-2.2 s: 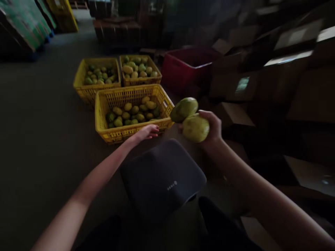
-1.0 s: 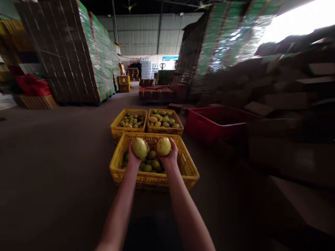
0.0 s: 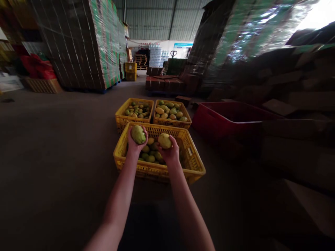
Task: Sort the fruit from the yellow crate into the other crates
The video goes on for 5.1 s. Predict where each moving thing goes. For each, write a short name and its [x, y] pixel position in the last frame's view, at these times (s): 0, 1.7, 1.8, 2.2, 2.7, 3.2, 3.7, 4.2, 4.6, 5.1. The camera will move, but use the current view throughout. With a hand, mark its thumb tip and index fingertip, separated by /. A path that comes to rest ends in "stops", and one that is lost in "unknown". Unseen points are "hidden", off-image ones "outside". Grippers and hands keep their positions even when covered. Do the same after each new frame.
dark green mango: [138, 135] hidden hidden [143, 136] [135, 142] [146, 143] [144, 143] [144, 149] [146, 146] [140, 142]
yellow mango: [165, 141] [164, 146] [166, 146] [169, 150] [171, 149] [172, 149] [168, 147] [165, 150] stops
right hand: [168, 136]/[164, 136] [172, 138]/[165, 141] [174, 139]/[166, 142] [174, 146]/[167, 144] [177, 142]/[170, 143] [178, 142]/[169, 142] [173, 141]/[168, 140] [173, 141]/[165, 139] stops

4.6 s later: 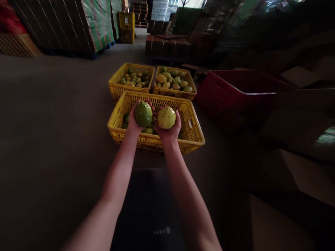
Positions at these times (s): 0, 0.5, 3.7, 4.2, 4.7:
dark green mango: [143, 114] [137, 111] hidden [176, 79] [176, 79]
left hand: [139, 103]/[146, 99] [130, 106]/[139, 101] [185, 73]/[183, 76] [150, 109]/[157, 106] [100, 150]/[103, 150]

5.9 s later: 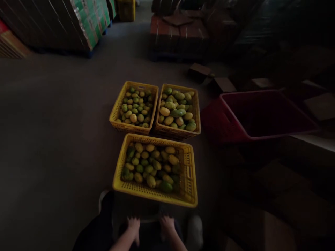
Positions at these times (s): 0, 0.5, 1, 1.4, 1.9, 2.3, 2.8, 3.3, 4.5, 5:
yellow-green mango: hidden hidden hidden hidden hidden [133, 159] [173, 177] [217, 187] [209, 191] [192, 189]
light green mango: [166, 187] [166, 187] [166, 187] [166, 187] [166, 187] [166, 187] [166, 187] [166, 187] hidden [157, 173]

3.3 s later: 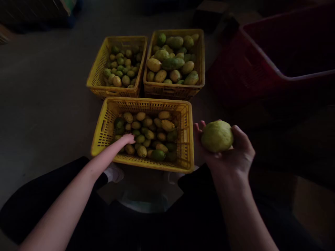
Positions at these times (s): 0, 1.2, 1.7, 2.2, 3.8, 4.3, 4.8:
yellow-green mango: [217, 136] [198, 134] [163, 124] [157, 124] [155, 127] [142, 132] [159, 119]
light green mango: [158, 155] hidden [112, 115] [111, 121] [117, 124] hidden hidden
right hand: [231, 124]/[213, 118] [213, 117]/[196, 115] [168, 100]/[159, 106] [167, 103]/[157, 97] [159, 108]/[154, 111] [144, 113]/[141, 112] [162, 109]/[155, 110]

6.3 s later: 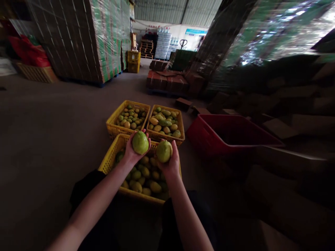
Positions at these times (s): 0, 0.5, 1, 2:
left hand: [137, 131]/[144, 130] [144, 133]/[148, 125] [145, 130]/[150, 133] [133, 134]/[134, 135]
right hand: [172, 140]/[163, 140] [167, 149]/[159, 145] [167, 144]/[160, 144] [163, 145]/[161, 145]

